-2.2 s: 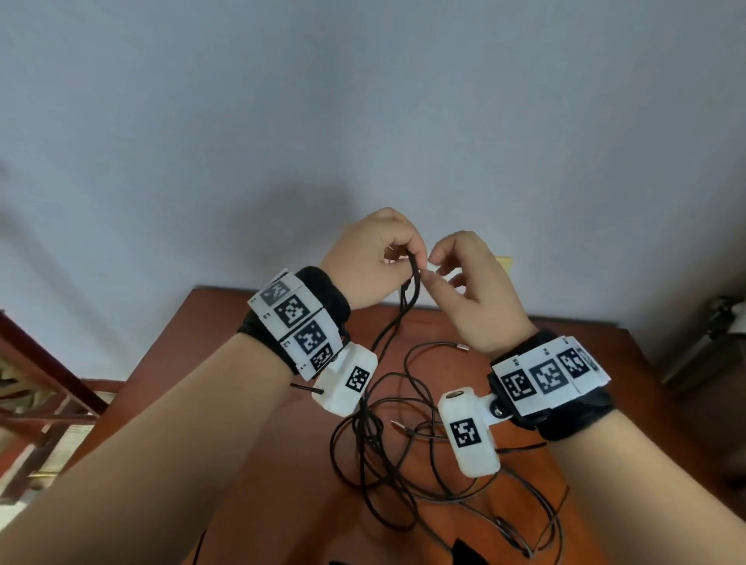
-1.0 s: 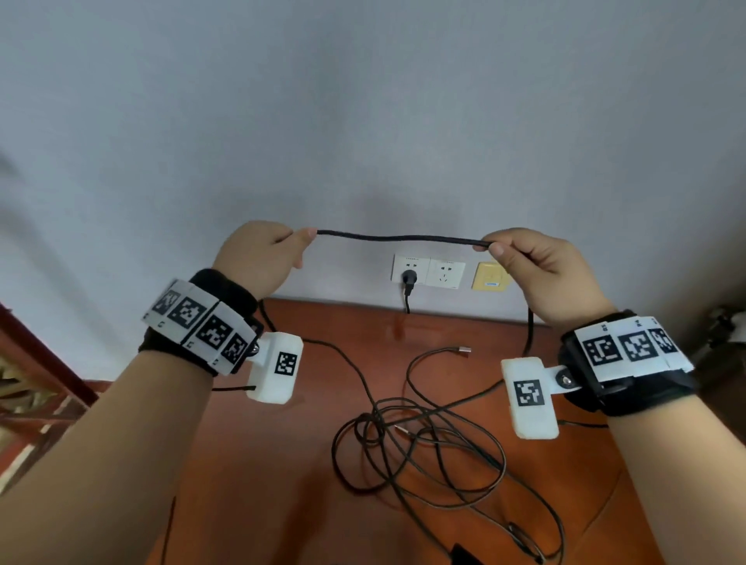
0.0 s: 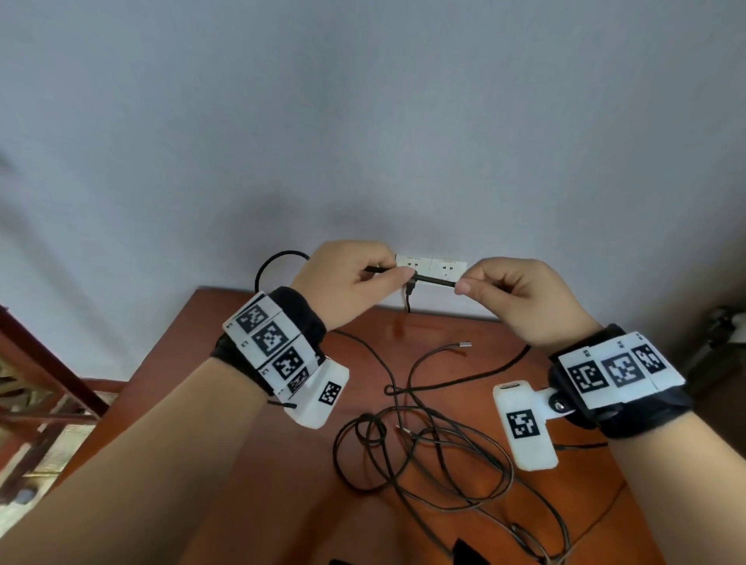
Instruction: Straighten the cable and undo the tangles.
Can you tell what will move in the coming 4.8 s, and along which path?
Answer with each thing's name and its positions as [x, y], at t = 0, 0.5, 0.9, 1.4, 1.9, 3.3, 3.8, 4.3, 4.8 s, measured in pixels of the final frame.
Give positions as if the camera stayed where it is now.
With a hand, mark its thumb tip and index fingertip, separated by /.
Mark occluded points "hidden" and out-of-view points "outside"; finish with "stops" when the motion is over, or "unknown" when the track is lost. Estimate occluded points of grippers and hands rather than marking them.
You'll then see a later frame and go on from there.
long black cable with metal plugs: [420, 419] [416, 417] [414, 420] [416, 430] [437, 433] [449, 436] [444, 431] [431, 436] [429, 422]
left hand: [408, 268]/[390, 288] [361, 256]/[371, 264] [435, 279]/[430, 300] [421, 304]/[387, 320] [397, 288]/[369, 306] [399, 300]/[352, 322] [362, 276]/[364, 291] [458, 312]/[422, 334] [409, 303]/[354, 312]
right hand: [455, 280]/[459, 296] [466, 285]/[467, 302] [418, 293]/[427, 315] [433, 302]/[451, 323] [473, 301]/[476, 316] [462, 315]/[475, 328] [474, 302]/[472, 318] [450, 317]/[467, 331] [473, 312]/[476, 325]

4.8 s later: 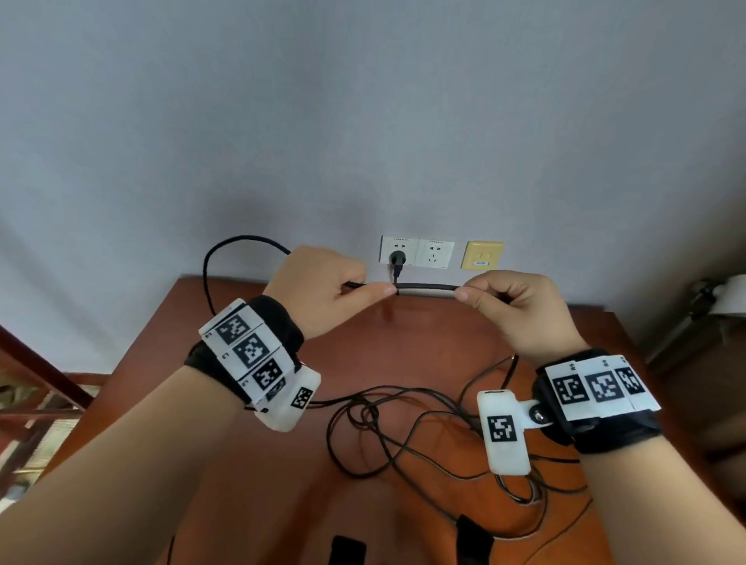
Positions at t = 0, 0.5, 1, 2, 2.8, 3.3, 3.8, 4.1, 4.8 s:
long black cable with metal plugs: [414, 402] [410, 398] [411, 395] [404, 389] [408, 404] [407, 403] [404, 404] [398, 404] [405, 402]
left hand: [392, 283]/[334, 293] [416, 313]/[419, 297] [422, 290]/[396, 311] [424, 306]/[423, 300] [366, 291]/[388, 281] [422, 320]/[424, 306] [398, 306]/[367, 326] [398, 323]/[413, 300] [403, 258]/[398, 288]
right hand: [457, 289]/[461, 303] [413, 293]/[411, 309] [435, 293]/[450, 309] [428, 303]/[424, 314] [436, 301]/[432, 312] [416, 311]/[416, 321] [429, 322]/[435, 333] [405, 325]/[407, 337] [443, 333]/[455, 356]

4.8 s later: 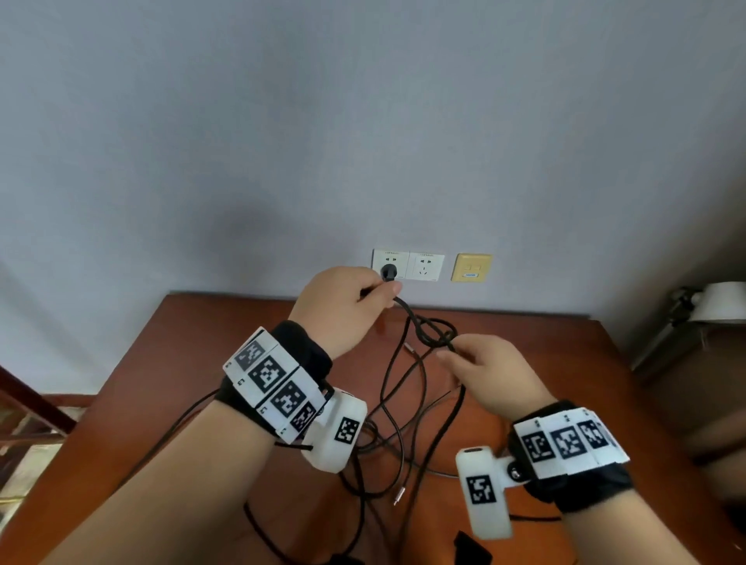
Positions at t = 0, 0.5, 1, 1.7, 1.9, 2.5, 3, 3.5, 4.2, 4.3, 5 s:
long black cable with metal plugs: [402, 419] [411, 414] [415, 415] [412, 415] [414, 415] [415, 417] [416, 414] [411, 411] [402, 401] [403, 400] [378, 400]
left hand: [398, 276]/[393, 306] [359, 250]/[364, 276] [367, 258]/[376, 283] [399, 309]/[400, 320] [402, 341]/[407, 319] [393, 304]/[411, 295] [346, 284]/[361, 303] [367, 302]/[385, 270] [345, 300]/[368, 312] [348, 300]/[370, 318] [357, 290]/[368, 306]
right hand: [437, 348]/[451, 371] [491, 341]/[500, 322] [427, 325]/[447, 268] [389, 334]/[406, 278] [398, 329]/[411, 282] [414, 316]/[412, 313] [480, 299]/[474, 290] [416, 304]/[393, 283] [443, 284]/[444, 291] [435, 296]/[436, 295] [404, 287]/[412, 289]

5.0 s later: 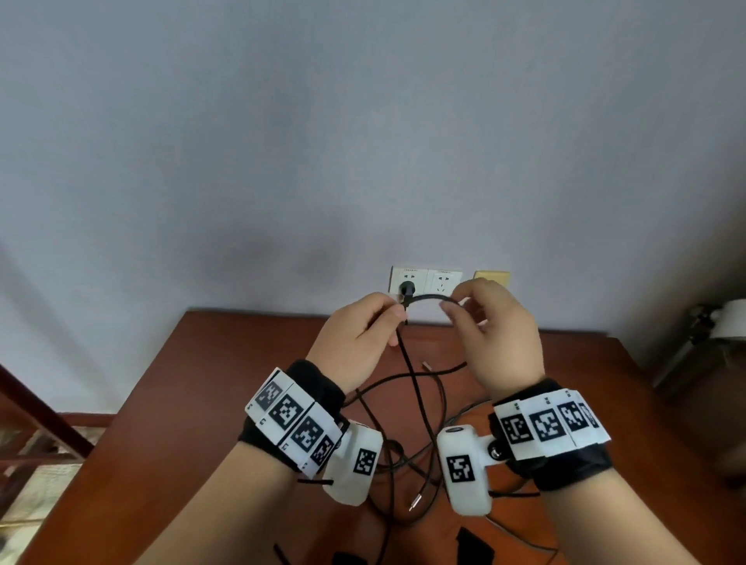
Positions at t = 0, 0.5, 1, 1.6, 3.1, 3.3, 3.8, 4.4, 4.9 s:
long black cable with metal plugs: [422, 414] [414, 413] [428, 409] [415, 404] [440, 413] [450, 411] [464, 419] [462, 409] [450, 414]
left hand: [398, 304]/[409, 320] [395, 321]/[396, 321] [395, 308]/[410, 309] [361, 306]/[380, 302] [390, 298]/[403, 312] [407, 287]/[416, 303] [431, 278]/[457, 274] [378, 284]/[409, 276] [404, 319]/[400, 324]
right hand: [444, 301]/[451, 303] [422, 330]/[414, 302] [419, 323]/[418, 319] [475, 317]/[479, 303] [560, 304]/[559, 301] [534, 306]/[562, 273] [494, 278]/[489, 285] [595, 240]/[580, 246] [637, 248]/[625, 248]

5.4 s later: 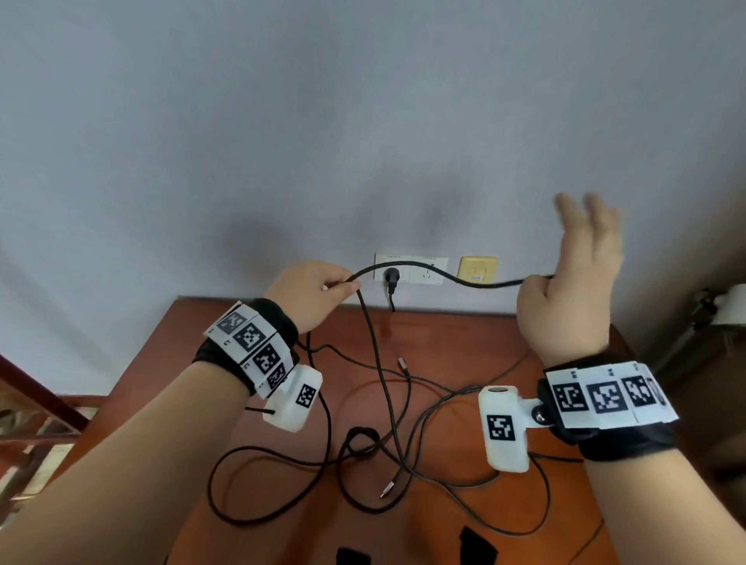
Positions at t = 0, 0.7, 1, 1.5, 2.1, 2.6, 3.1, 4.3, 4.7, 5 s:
long black cable with metal plugs: [402, 414] [395, 411] [393, 412] [406, 417] [404, 422] [393, 422] [400, 427] [418, 411] [411, 417] [408, 412]
left hand: [357, 278]/[355, 291] [372, 286]/[375, 292] [350, 279]/[359, 292] [400, 297]/[404, 296] [340, 306]/[348, 316] [341, 295]/[358, 280] [383, 294]/[376, 287] [348, 299]/[359, 310] [403, 286]/[411, 302] [370, 280]/[397, 282]
right hand: [548, 288]/[562, 202] [458, 255]/[447, 266] [490, 260]/[472, 261] [408, 305]/[399, 289] [531, 265]/[521, 267] [447, 306]/[441, 263] [402, 304]/[394, 296] [508, 292]/[531, 246] [384, 340]/[400, 334] [436, 301]/[432, 304]

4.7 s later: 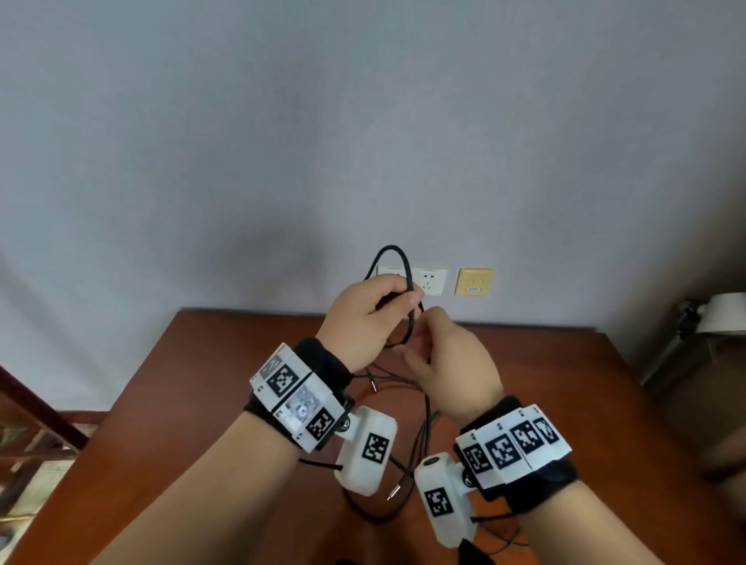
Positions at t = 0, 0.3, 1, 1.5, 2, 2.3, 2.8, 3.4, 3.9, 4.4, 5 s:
long black cable with metal plugs: [425, 414] [421, 410] [408, 390] [404, 406] [431, 396] [441, 397] [434, 398] [431, 405] [435, 406] stops
left hand: [416, 291]/[423, 306] [384, 286]/[409, 289] [331, 285]/[355, 287] [366, 267]/[383, 265] [322, 274]/[358, 277] [333, 278]/[366, 293] [365, 267]/[389, 277] [404, 244]/[414, 249] [331, 242]/[338, 249] [416, 279]/[412, 258] [409, 302]/[397, 321]
right hand: [397, 343]/[412, 337] [445, 306]/[441, 309] [488, 279]/[481, 291] [397, 327]/[397, 342] [493, 241]/[496, 273] [496, 236]/[491, 259] [504, 220]/[488, 197] [448, 279]/[422, 290] [521, 286]/[515, 298] [465, 293]/[458, 302] [484, 317]/[474, 321]

